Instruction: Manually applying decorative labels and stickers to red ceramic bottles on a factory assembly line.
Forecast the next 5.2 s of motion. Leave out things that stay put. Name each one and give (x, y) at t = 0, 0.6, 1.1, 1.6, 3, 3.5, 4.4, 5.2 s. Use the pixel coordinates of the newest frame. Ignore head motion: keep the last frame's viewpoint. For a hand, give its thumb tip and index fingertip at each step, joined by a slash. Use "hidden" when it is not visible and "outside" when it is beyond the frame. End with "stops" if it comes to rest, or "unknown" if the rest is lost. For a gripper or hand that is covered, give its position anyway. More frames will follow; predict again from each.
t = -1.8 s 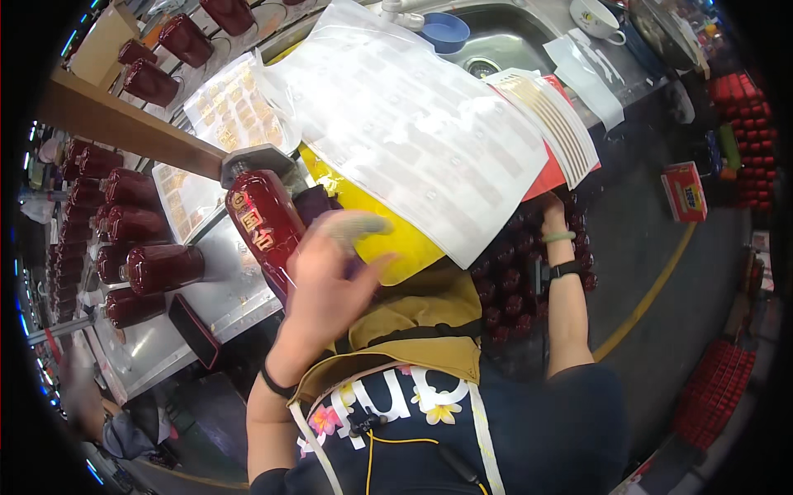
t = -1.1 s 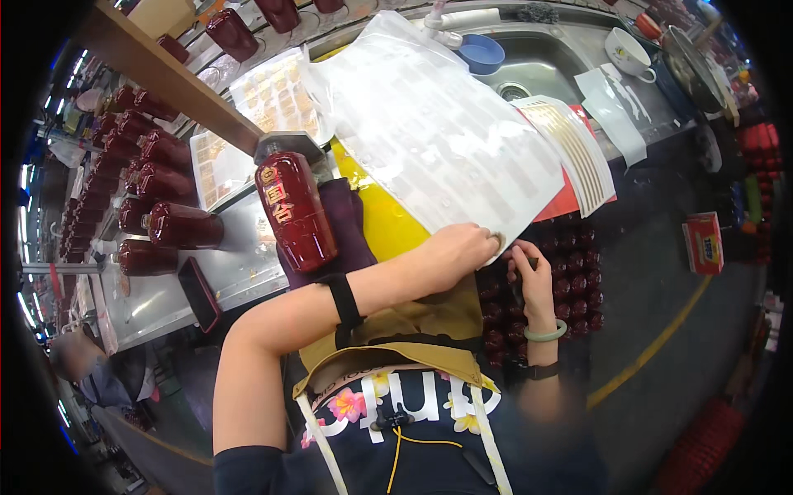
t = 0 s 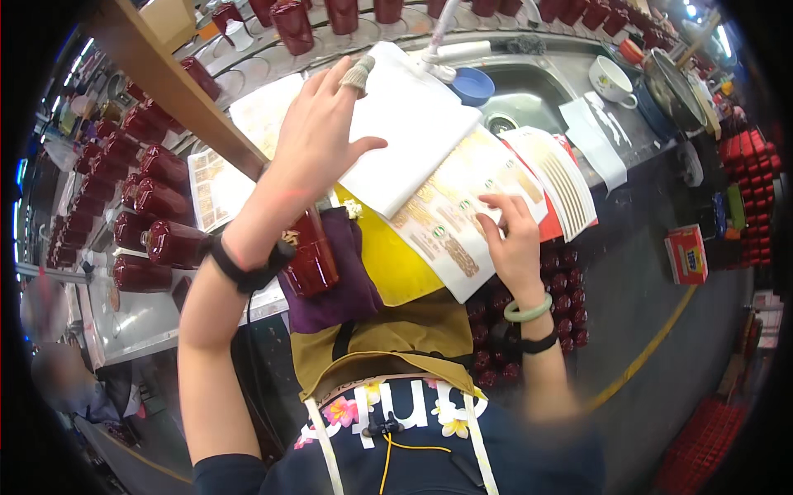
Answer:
white cover paper sheet: (403, 130) (356, 85) (363, 98) stops
gold label strip with green emblem: hidden hidden hidden hidden (358, 131) (365, 195) (314, 271) (327, 260)
small dark green scraper: hidden hidden hidden hidden (424, 103) (401, 159) (372, 238) (375, 237)
left hand: (369, 138)/(358, 82) (237, 257)/(207, 226) (238, 265)/(213, 239) (249, 262)/(227, 236) (351, 164)/(333, 123) (358, 212)/(350, 190) (284, 282)/(277, 263) (297, 263)/(291, 250)
right hand: (483, 215)/(484, 201) (358, 39)/(359, 38) (388, 88)/(383, 89) (530, 117)/(527, 121) (366, 106)/(369, 99) (360, 215)/(353, 185) (345, 256)/(358, 249) (347, 245)/(357, 245)

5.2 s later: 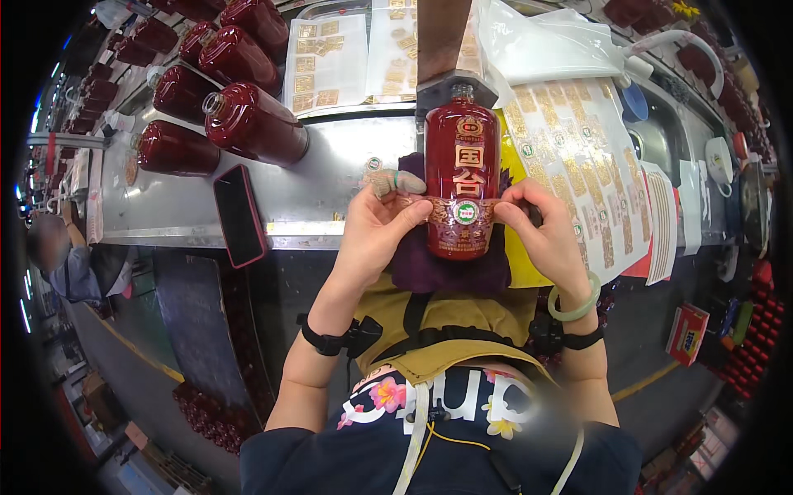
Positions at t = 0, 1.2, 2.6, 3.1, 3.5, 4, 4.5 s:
small dark green scraper: (530, 213) (531, 212) (522, 192) (478, 197) (485, 193) (499, 239) (524, 211)
left hand: (424, 204)/(418, 184) (440, 209)/(399, 152) (467, 219)/(423, 156) (467, 218)/(421, 158) (443, 213)/(415, 159) (435, 212)/(417, 156) unknown
right hand: (495, 208)/(502, 210) (495, 209)/(503, 208) (482, 203)/(502, 183) (504, 200)/(486, 171) (497, 245)/(480, 230) (506, 250)/(514, 223) (477, 228)/(495, 179)

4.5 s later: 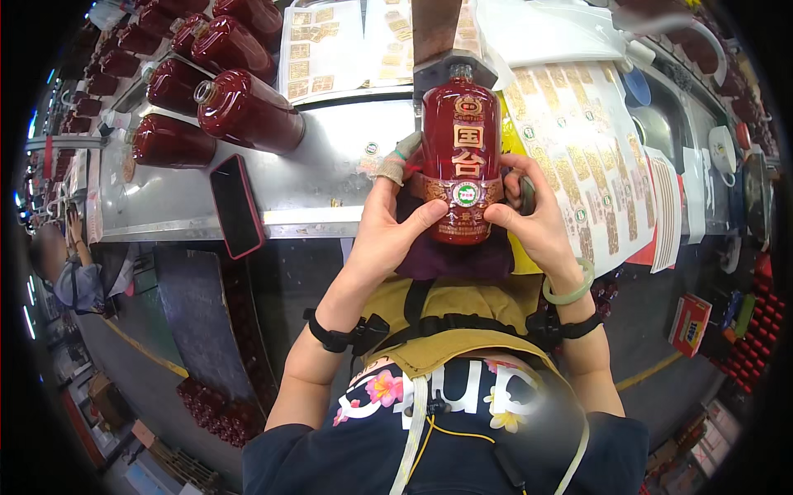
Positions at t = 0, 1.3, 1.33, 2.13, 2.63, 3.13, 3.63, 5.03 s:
small dark green scraper: (527, 194) hidden hidden hidden hidden (500, 221) (529, 197) (519, 193)
right hand: (479, 213)/(496, 163) (456, 256)/(506, 146) (455, 254)/(506, 144) (457, 250)/(511, 145) (458, 236)/(497, 159) (459, 237)/(502, 153) (482, 208)/(516, 148) (485, 192)/(489, 154)

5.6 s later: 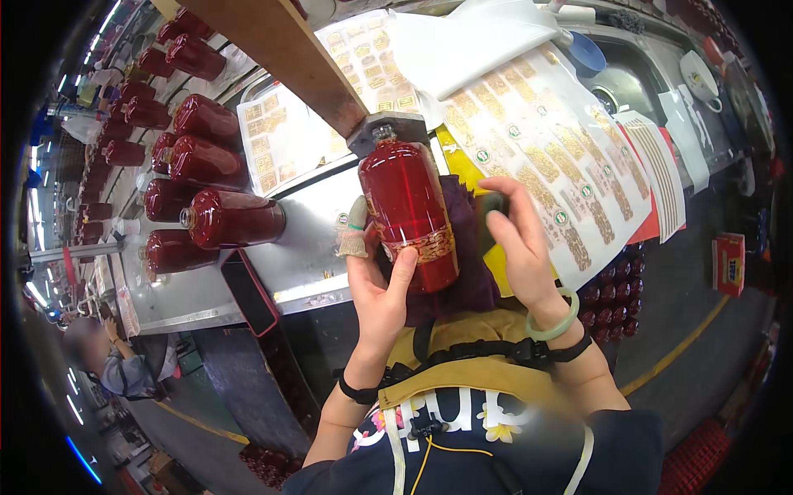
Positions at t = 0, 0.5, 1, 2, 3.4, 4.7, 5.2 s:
gold label strip with green emblem: (425, 247) (425, 247) (424, 247) (428, 243) (429, 243) (441, 240) (424, 247)
small dark green scraper: (491, 210) (477, 225) (482, 218) (500, 214) hidden (467, 206) (446, 274)
left hand: (413, 249)/(365, 200) (413, 248)/(364, 201) (416, 248)/(364, 199) (445, 275)/(398, 225) (438, 275)/(391, 224) (452, 265)/(437, 222) (440, 277)/(390, 219)
right hand: (485, 216)/(480, 187) (443, 239)/(455, 207) (481, 222)/(481, 181) (504, 205)/(506, 184) (458, 304)/(434, 298) (487, 209)/(482, 197) (465, 297)/(442, 306)

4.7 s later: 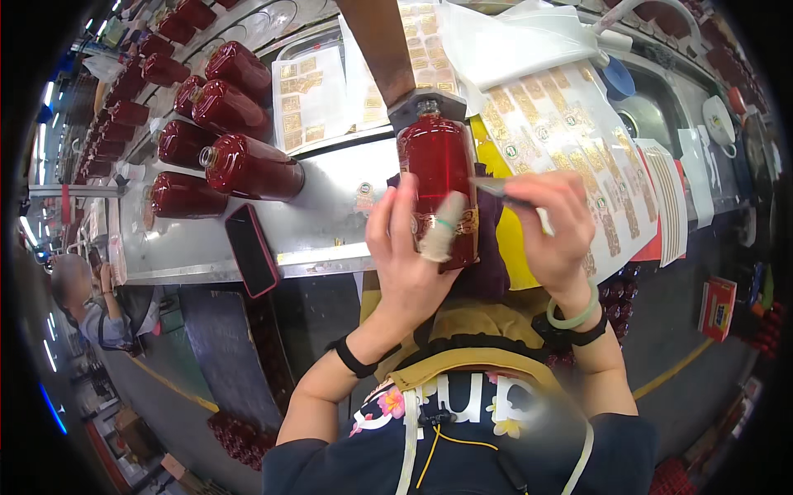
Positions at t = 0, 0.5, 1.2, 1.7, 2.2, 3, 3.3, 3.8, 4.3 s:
red ceramic bottle with gold characters: (437, 186) (439, 192) (428, 193) (423, 173) (445, 184) stops
gold label strip with green emblem: (463, 223) (445, 228) (433, 230) (438, 217) (450, 217) (447, 221) (448, 223) (445, 220) (440, 225)
small dark green scraper: (498, 192) (464, 256) (450, 260) (490, 220) (452, 263) (443, 261) (445, 276) (465, 233) (468, 228)
left hand: (467, 251)/(466, 203) (454, 261)/(419, 193) (448, 258)/(384, 200) (438, 255)/(461, 231) (448, 250)/(409, 178) (446, 251)/(399, 182) (452, 255)/(405, 194) (451, 256)/(406, 191) (438, 259)/(412, 207)
right hand: (514, 198)/(515, 185) (478, 283)/(457, 287) (473, 256)/(467, 249) (493, 229)/(502, 211) (482, 268)/(462, 264) (471, 278)/(454, 268) (472, 281)/(459, 274) (476, 261)/(462, 251) (481, 262)/(465, 251)

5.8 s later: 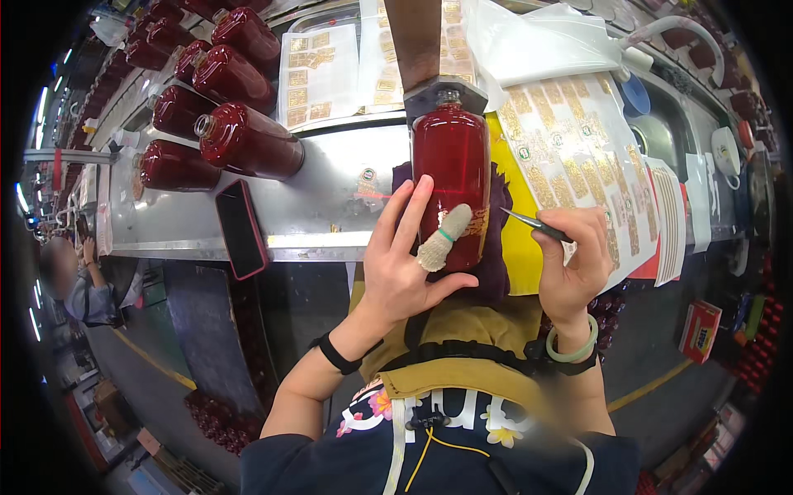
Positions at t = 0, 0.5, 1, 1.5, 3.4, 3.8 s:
gold label strip with green emblem: (472, 224) (462, 222) (467, 214) (473, 212) (451, 213) (450, 212)
small dark green scraper: (535, 224) (530, 223) (528, 224) (518, 215) (461, 176) (440, 309)
left hand: (476, 277)/(459, 210) (476, 278)/(443, 202) (454, 257)/(440, 209) (460, 251)/(459, 204) (448, 251)/(397, 172) (449, 251)/(398, 172)
right hand: (530, 228)/(543, 217) (525, 224)/(537, 213) (523, 229)/(535, 219) (520, 220)/(523, 208) (488, 194)/(475, 187) (474, 298)/(460, 292)

